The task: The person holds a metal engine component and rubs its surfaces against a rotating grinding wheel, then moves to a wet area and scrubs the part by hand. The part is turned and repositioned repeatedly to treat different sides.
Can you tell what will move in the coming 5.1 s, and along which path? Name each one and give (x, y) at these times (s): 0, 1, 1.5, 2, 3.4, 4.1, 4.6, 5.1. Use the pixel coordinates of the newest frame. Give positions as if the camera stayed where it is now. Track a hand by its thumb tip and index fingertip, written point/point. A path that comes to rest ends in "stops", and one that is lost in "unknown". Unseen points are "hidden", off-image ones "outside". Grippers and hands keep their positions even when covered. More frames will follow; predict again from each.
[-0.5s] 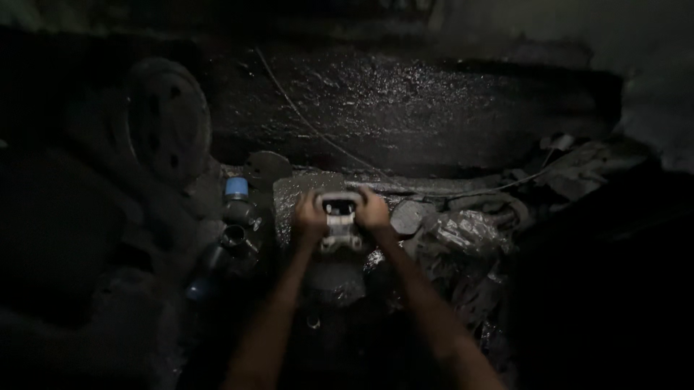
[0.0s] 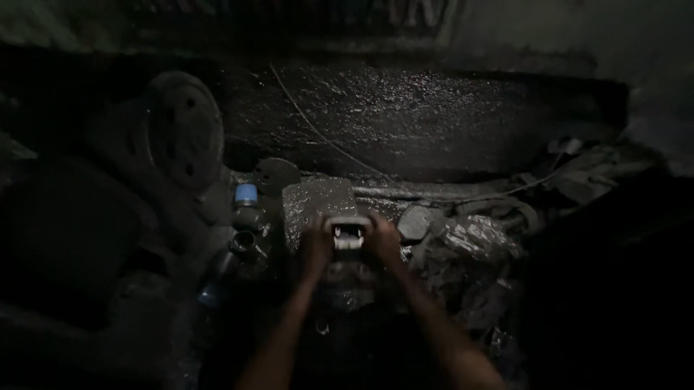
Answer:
metal engine cylinder head: (348, 245) (347, 283) (350, 287) (346, 269) (344, 240) (342, 223) (342, 225) (344, 245)
left hand: (327, 216)/(326, 208) (332, 252)/(336, 236) (329, 251)/(335, 240) (330, 235)/(331, 226) (331, 209)/(332, 201) (325, 196)/(324, 191) (326, 198)/(321, 187) (327, 218)/(328, 210)
right hand: (362, 219)/(362, 206) (360, 256)/(366, 240) (364, 257)/(365, 238) (360, 243)/(365, 228) (362, 218)/(367, 206) (358, 204)/(364, 190) (356, 202)/(362, 190) (359, 222)/(365, 206)

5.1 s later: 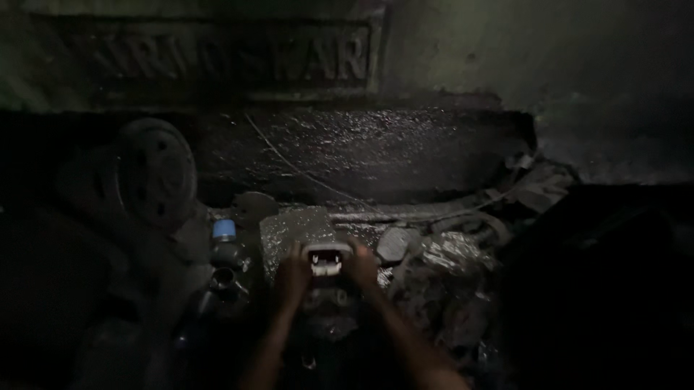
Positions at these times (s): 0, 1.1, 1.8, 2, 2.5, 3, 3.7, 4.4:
metal engine cylinder head: (326, 273) (330, 285) (328, 247) (333, 285) (328, 259) (326, 249) (336, 295) (344, 275)
left hand: (307, 248)/(308, 240) (311, 253)/(311, 246) (308, 223)/(309, 219) (309, 258)/(315, 247) (307, 237)/(307, 230) (306, 223)/(306, 216) (342, 283)/(332, 249) (369, 300)/(343, 238)
right hand: (340, 248)/(344, 232) (345, 256)/(348, 240) (342, 226)/(347, 213) (347, 259)/(350, 245) (342, 237)/(344, 223) (338, 227)/(344, 215) (356, 248)/(357, 232) (394, 244)/(400, 230)

